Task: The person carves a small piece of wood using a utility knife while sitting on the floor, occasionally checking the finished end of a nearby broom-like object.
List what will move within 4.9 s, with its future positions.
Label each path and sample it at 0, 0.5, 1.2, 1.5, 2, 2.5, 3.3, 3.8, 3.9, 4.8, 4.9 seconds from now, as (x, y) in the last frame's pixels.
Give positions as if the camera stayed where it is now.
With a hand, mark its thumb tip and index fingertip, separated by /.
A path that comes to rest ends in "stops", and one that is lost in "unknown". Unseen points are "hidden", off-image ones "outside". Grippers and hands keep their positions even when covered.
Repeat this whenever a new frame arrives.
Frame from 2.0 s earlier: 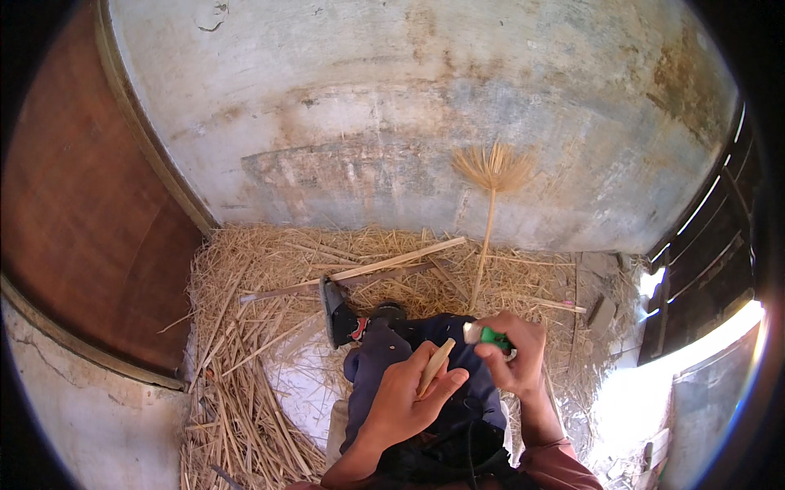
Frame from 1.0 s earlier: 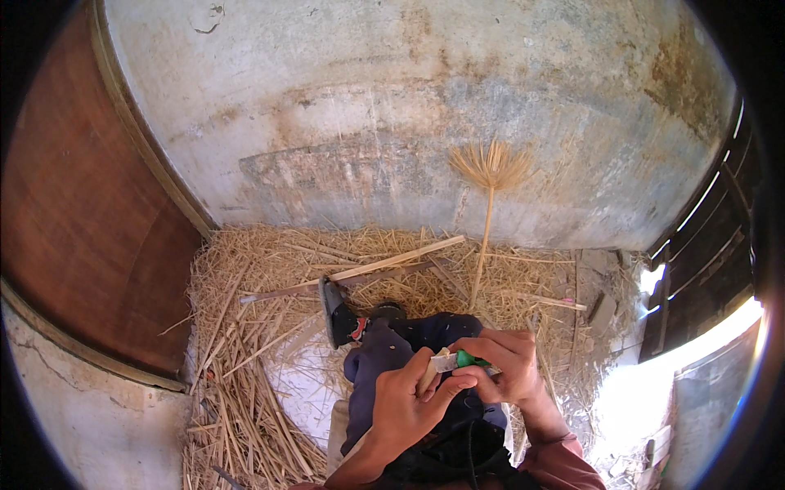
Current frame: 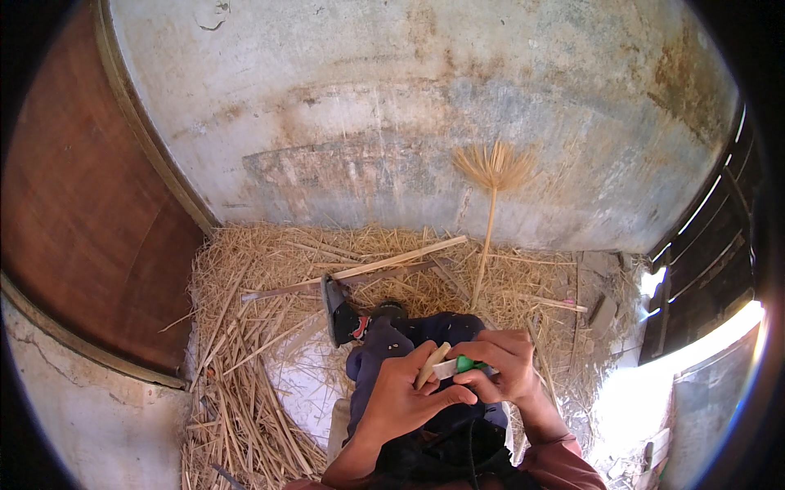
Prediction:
flat bamboo strip with tapered tip: (430, 366) (432, 363) (441, 353) (447, 355) (445, 351) (437, 330) (436, 355) (433, 363) (431, 366) stops
green utility knife: (466, 364) (461, 352) (501, 326) (499, 324) (501, 315) (515, 315) (473, 344) (470, 350) stops
left hand: (472, 385)/(434, 377) (468, 368)/(455, 368) (460, 359)/(442, 362) (463, 361)/(457, 354) (458, 356)/(452, 356) (444, 334)/(439, 344) (471, 361)/(440, 358) (473, 367)/(446, 360) (474, 373)/(446, 364) (478, 372)/(447, 370) (478, 371)/(451, 368)
right hand: (450, 375)/(458, 349) (452, 359)/(454, 339) (475, 340)/(467, 322) (469, 330)/(462, 322) (489, 324)/(499, 308) (499, 324)/(509, 306) (462, 356)/(468, 331) (458, 361)/(466, 336) stops

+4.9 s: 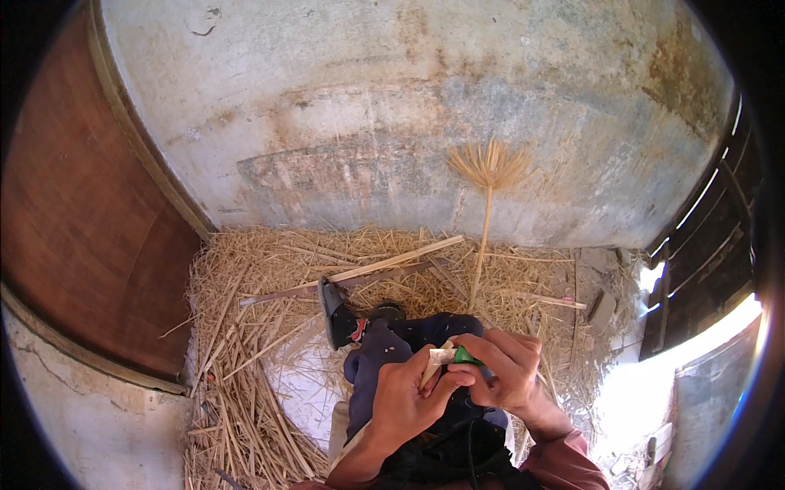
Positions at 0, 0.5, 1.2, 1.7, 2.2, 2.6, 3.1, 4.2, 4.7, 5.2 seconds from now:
flat bamboo strip with tapered tip: (428, 375) (433, 370) (426, 372) (439, 384) (421, 360) (425, 335) (401, 382) (443, 379) (449, 350) (445, 354)
green utility knife: (462, 355) (482, 362) (461, 360) (482, 340) (515, 309) (500, 334) (492, 354) (521, 326) (494, 343) (487, 346)
left hand: (474, 373)/(447, 370) (461, 379)/(449, 377) (469, 381)/(444, 376) (473, 382)/(441, 390) (442, 358)/(434, 366) (448, 325)/(451, 334) (452, 282)/(465, 304) (462, 355)/(475, 361) (464, 367)/(453, 356) (478, 363)/(460, 341)
right hand: (452, 364)/(457, 339) (454, 372)/(463, 344) (445, 371)/(454, 344) (459, 356)/(469, 328) (496, 318)/(499, 295) (482, 336)/(483, 310) (492, 337)/(474, 329) (495, 320)/(484, 306) (475, 356)/(486, 336) (467, 364)/(483, 334)

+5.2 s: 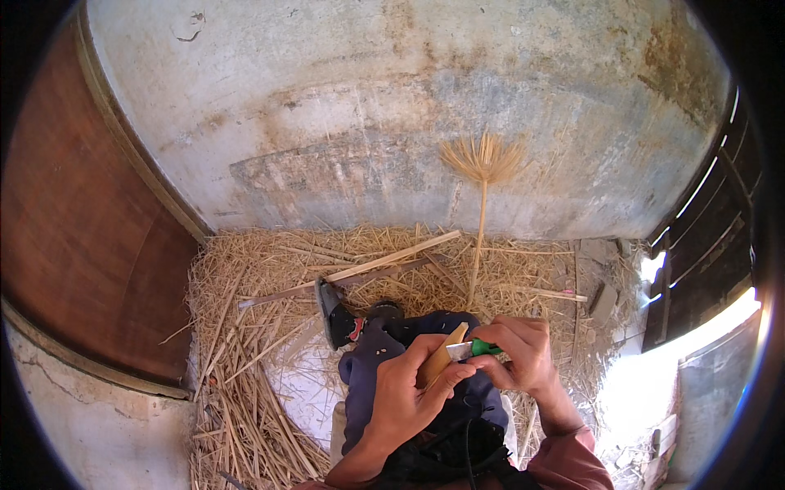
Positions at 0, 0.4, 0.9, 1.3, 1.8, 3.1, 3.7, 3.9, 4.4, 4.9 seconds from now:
flat bamboo strip with tapered tip: (438, 358) (436, 364) (433, 367) (432, 370) (429, 367) (433, 349) (422, 348) (423, 345) (422, 354) (424, 360)
green utility knife: (481, 348) (484, 341) (478, 348) (476, 350) (474, 347) (490, 318) (491, 300) (494, 302) (465, 345) (464, 353)
left hand: (472, 367)/(453, 344) (478, 367)/(452, 344) (477, 367)/(448, 348) (480, 371)/(452, 355) (473, 361)/(444, 365) (414, 342)/(452, 354) (394, 316)/(439, 352) (404, 328)/(440, 352) (459, 376)/(440, 339) (462, 369)/(435, 328)
right hand: (461, 367)/(476, 336) (465, 358)/(480, 332) (459, 363)/(475, 335) (461, 366)/(471, 335) (458, 357)/(468, 329) (455, 322)/(456, 326) (488, 283)/(463, 285) (483, 301)/(467, 300) (445, 363)/(457, 335) (448, 363)/(456, 337)

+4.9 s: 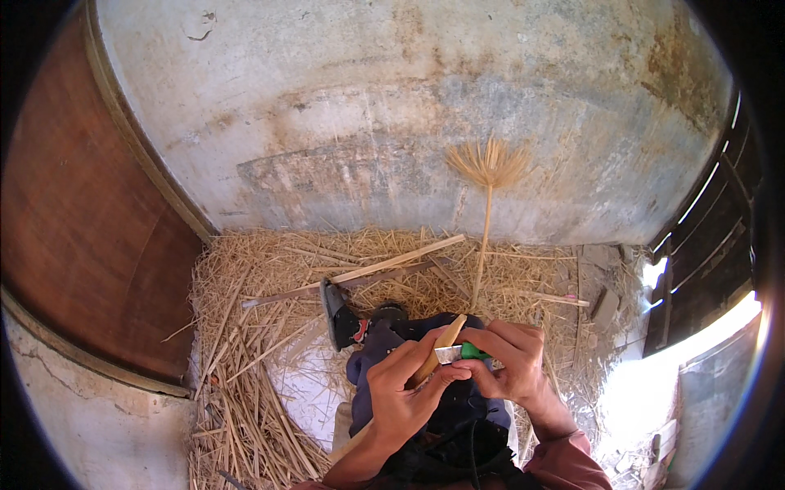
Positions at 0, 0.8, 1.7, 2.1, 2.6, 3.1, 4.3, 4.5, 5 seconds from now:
green utility knife: (471, 352) (496, 346) (479, 355) (481, 354) (474, 354) stops
left hand: (468, 367)/(443, 327) (470, 371)/(441, 359) (480, 372)/(445, 343) (474, 368)/(444, 357) (472, 367)/(451, 343) (473, 371)/(450, 356) stops
right hand: (455, 361)/(463, 336) (464, 358)/(480, 324) (459, 366)/(468, 336) (455, 365)/(466, 331) (458, 367)/(464, 334) (455, 372)/(458, 336) (453, 365)/(458, 331) (456, 359)/(461, 324) (459, 368)/(459, 332)

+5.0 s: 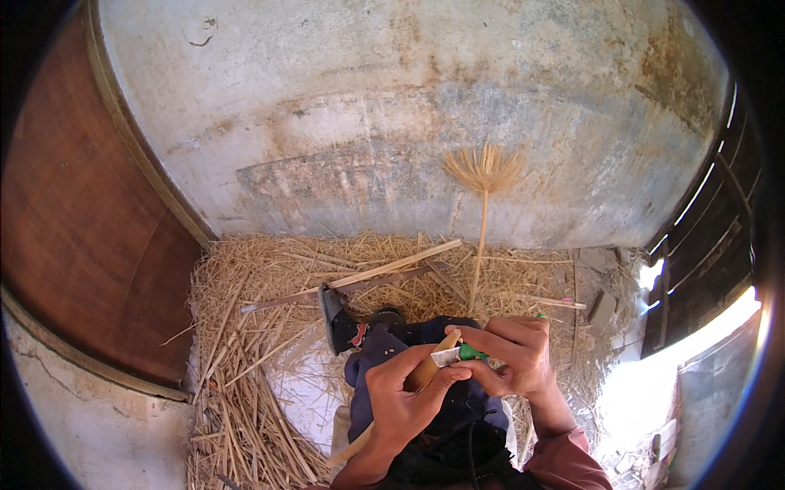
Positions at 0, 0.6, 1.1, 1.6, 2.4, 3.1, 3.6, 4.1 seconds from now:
flat bamboo strip with tapered tip: (424, 370) (436, 384) (276, 362) (290, 322) (491, 321) (492, 280) (481, 284) (474, 300)
green utility knife: (469, 353) (502, 325) (521, 345) (557, 319) (549, 247) (530, 275) (501, 293) (503, 289)
left hand: (464, 363)/(443, 357) (464, 368)/(435, 386) (267, 336)/(289, 329) (87, 244)/(191, 287) (494, 255)/(511, 300) (493, 286)/(492, 299) (501, 311)/(483, 298) (496, 303)/(485, 305)
right hand: (456, 366)/(455, 330) (472, 326)/(482, 294) (511, 352)/(518, 324) (535, 323)/(542, 290) (515, 254)/(507, 248) (514, 287)/(519, 266) (493, 307)/(498, 281) (497, 299)/(501, 275)

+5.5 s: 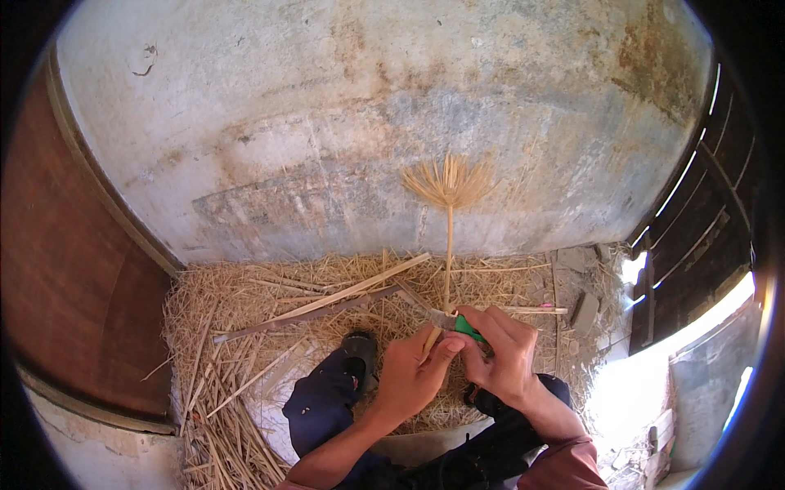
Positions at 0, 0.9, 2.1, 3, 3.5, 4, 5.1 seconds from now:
flat bamboo strip with tapered tip: (429, 342) (431, 349) (433, 341) (434, 341) (433, 358) (432, 361) (428, 352)
green utility knife: (465, 326) (467, 330) (498, 300) (472, 331) (472, 341) (469, 343) (467, 334)
left hand: (454, 339)/(448, 345) (464, 350)/(450, 336) (453, 336)/(446, 361) (447, 345)/(444, 347) (473, 368)/(450, 345) (472, 362)/(448, 356) (468, 354)/(444, 342)
right hand: (456, 338)/(459, 310) (458, 341)/(458, 316) (479, 302)/(483, 284) (457, 345)/(465, 323) (458, 357)/(466, 330) (454, 358)/(465, 329) (456, 346)/(459, 320)

